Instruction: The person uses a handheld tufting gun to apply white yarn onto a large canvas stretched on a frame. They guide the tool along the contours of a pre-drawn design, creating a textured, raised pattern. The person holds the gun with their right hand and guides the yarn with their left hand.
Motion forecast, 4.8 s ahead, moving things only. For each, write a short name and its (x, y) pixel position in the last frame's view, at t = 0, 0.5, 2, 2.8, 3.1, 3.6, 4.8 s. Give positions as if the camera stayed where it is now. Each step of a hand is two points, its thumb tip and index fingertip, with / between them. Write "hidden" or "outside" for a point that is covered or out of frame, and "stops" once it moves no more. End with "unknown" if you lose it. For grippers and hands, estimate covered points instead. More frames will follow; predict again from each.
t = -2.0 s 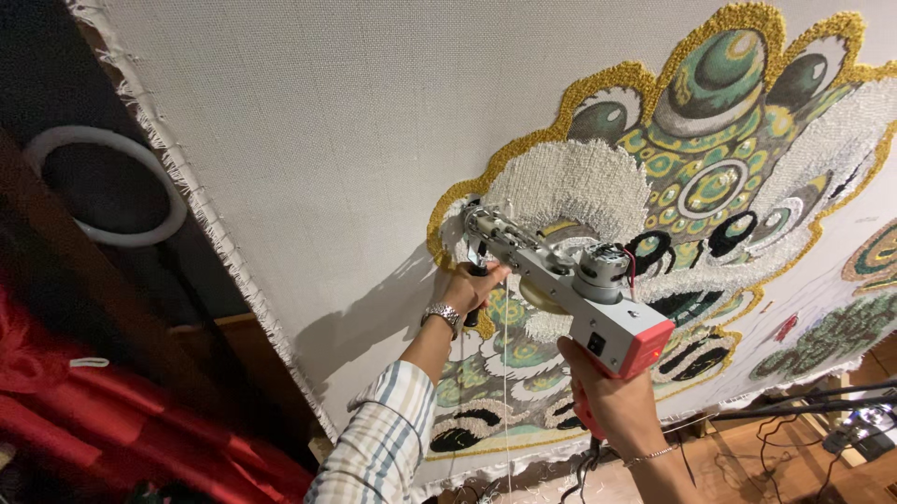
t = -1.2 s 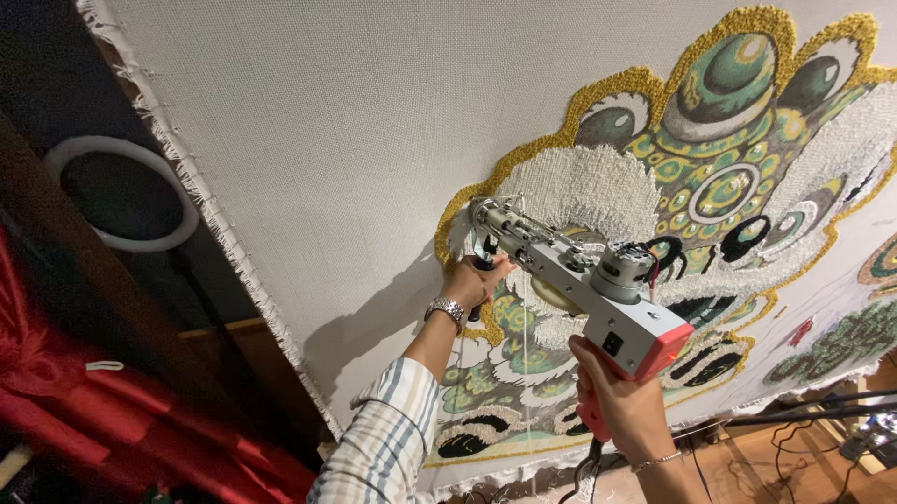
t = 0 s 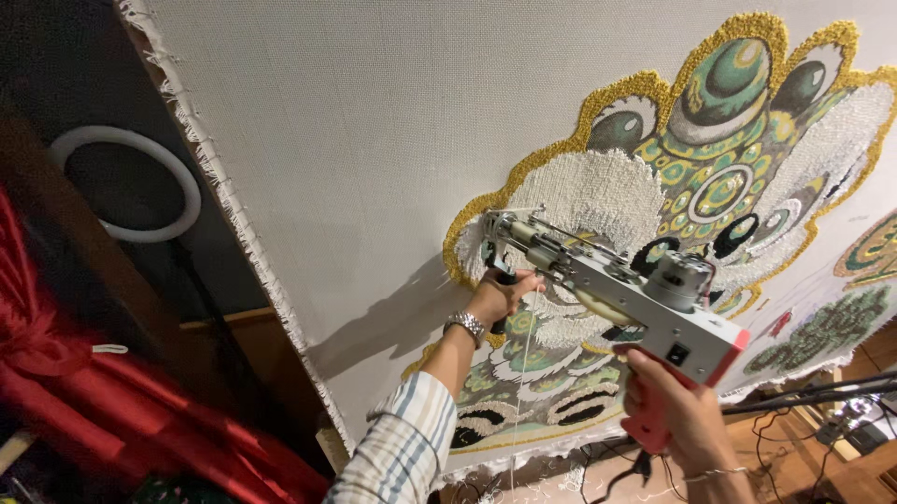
grey and red tufting gun: (638, 305) (668, 324) (593, 292) (595, 292) (595, 291) (599, 287) (607, 282)
left hand: (538, 279)/(539, 277) (555, 299)/(555, 303) (517, 270)/(512, 282) (517, 261)/(511, 272) (519, 257)/(515, 267) (525, 257)/(518, 269) (527, 247)/(524, 255)
right hand: (638, 359)/(627, 355) (675, 382)/(660, 377) (579, 344)/(585, 366) (582, 336)/(592, 369) (585, 336)/(595, 362) (591, 341)/(604, 330) (647, 331)/(647, 291)

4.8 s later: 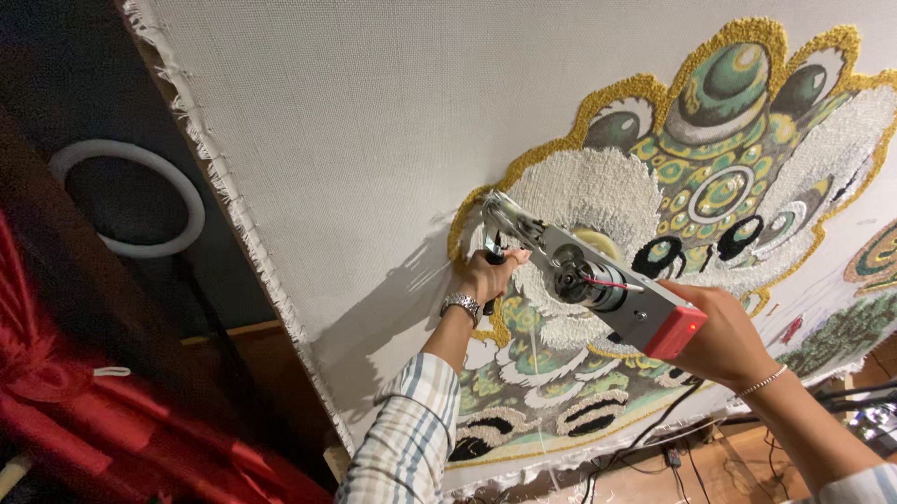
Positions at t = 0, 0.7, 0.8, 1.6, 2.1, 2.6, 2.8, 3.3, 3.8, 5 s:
grey and red tufting gun: (603, 287) (664, 296) (678, 301) (652, 316) (637, 302) (600, 300) (588, 302) (591, 301) (591, 297) (660, 298)
left hand: (524, 254)/(522, 262) (543, 298)/(559, 293) (553, 297)/(560, 306) (534, 313)/(532, 320) (525, 308)/(523, 317) (518, 286)/(509, 295) (504, 274)/(497, 287) (503, 266)/(498, 279) (506, 266)/(500, 278) (551, 288)/(560, 295)
right hand: (643, 336)/(642, 295) (677, 346)/(671, 327) (693, 357)/(679, 334) (666, 371)/(644, 363) (650, 357)/(635, 358) (592, 352)/(600, 370) (570, 353)/(578, 371) (573, 349)/(574, 355) (582, 347)/(594, 359) (675, 350)/(666, 328)

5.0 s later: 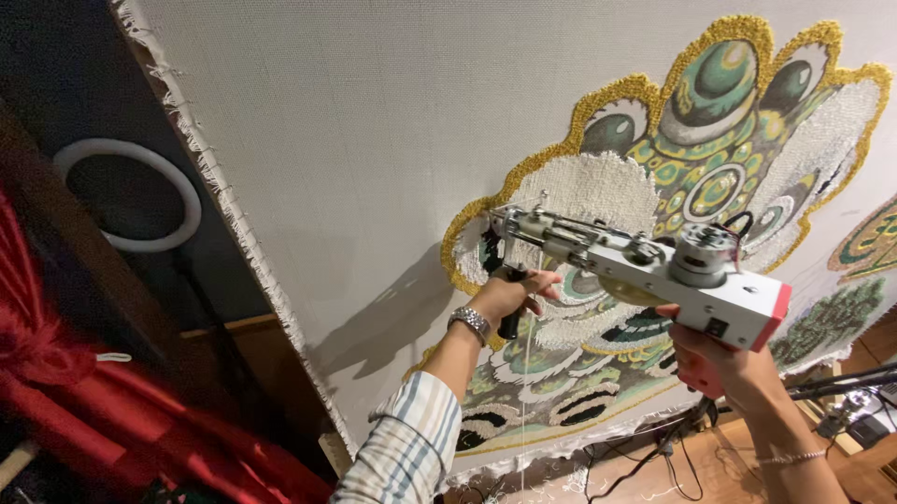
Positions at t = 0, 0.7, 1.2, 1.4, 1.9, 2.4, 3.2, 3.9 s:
grey and red tufting gun: (659, 281) (657, 301) (644, 293) (637, 290) (590, 290) (588, 287) (594, 282) (598, 281)
left hand: (552, 272)/(561, 280) (542, 297)/(549, 303) (531, 298)/(532, 305) (529, 289)/(528, 299) (515, 265)/(505, 274) (512, 253)/(505, 260) (518, 254)/(501, 267) (520, 244)/(523, 251)
right hand: (673, 331)/(664, 310) (671, 357)/(648, 346) (658, 345)/(637, 342) (648, 341)/(641, 343) (574, 342)/(575, 352) (571, 335)/(573, 344) (590, 331)/(604, 315) (614, 338)/(631, 318)

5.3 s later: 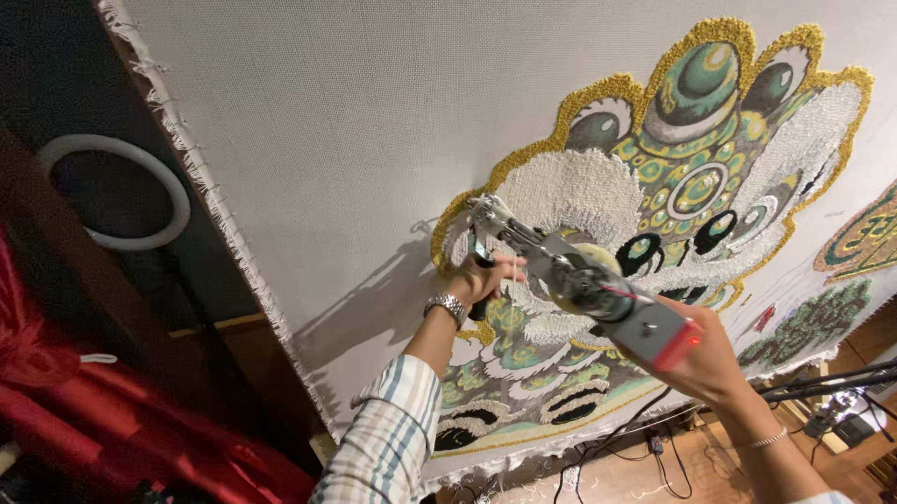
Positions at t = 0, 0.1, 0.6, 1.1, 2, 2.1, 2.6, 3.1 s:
grey and red tufting gun: (596, 291) (625, 294) (686, 326) (704, 345) (681, 350) (680, 352) (682, 355) (671, 347)
left hand: (510, 264)/(523, 267) (522, 279)/(534, 286) (555, 307)/(554, 292) (473, 226)/(457, 215) (482, 238)/(468, 239) (483, 232)/(471, 234) (483, 245)/(473, 247) (475, 238)/(468, 242)
right hand: (620, 344)/(626, 312) (633, 345)/(646, 319) (696, 387)/(682, 358) (712, 410)/(691, 382) (687, 409)/(671, 388) (687, 410)/(670, 390) (690, 414)/(676, 397) (683, 403)/(666, 389)

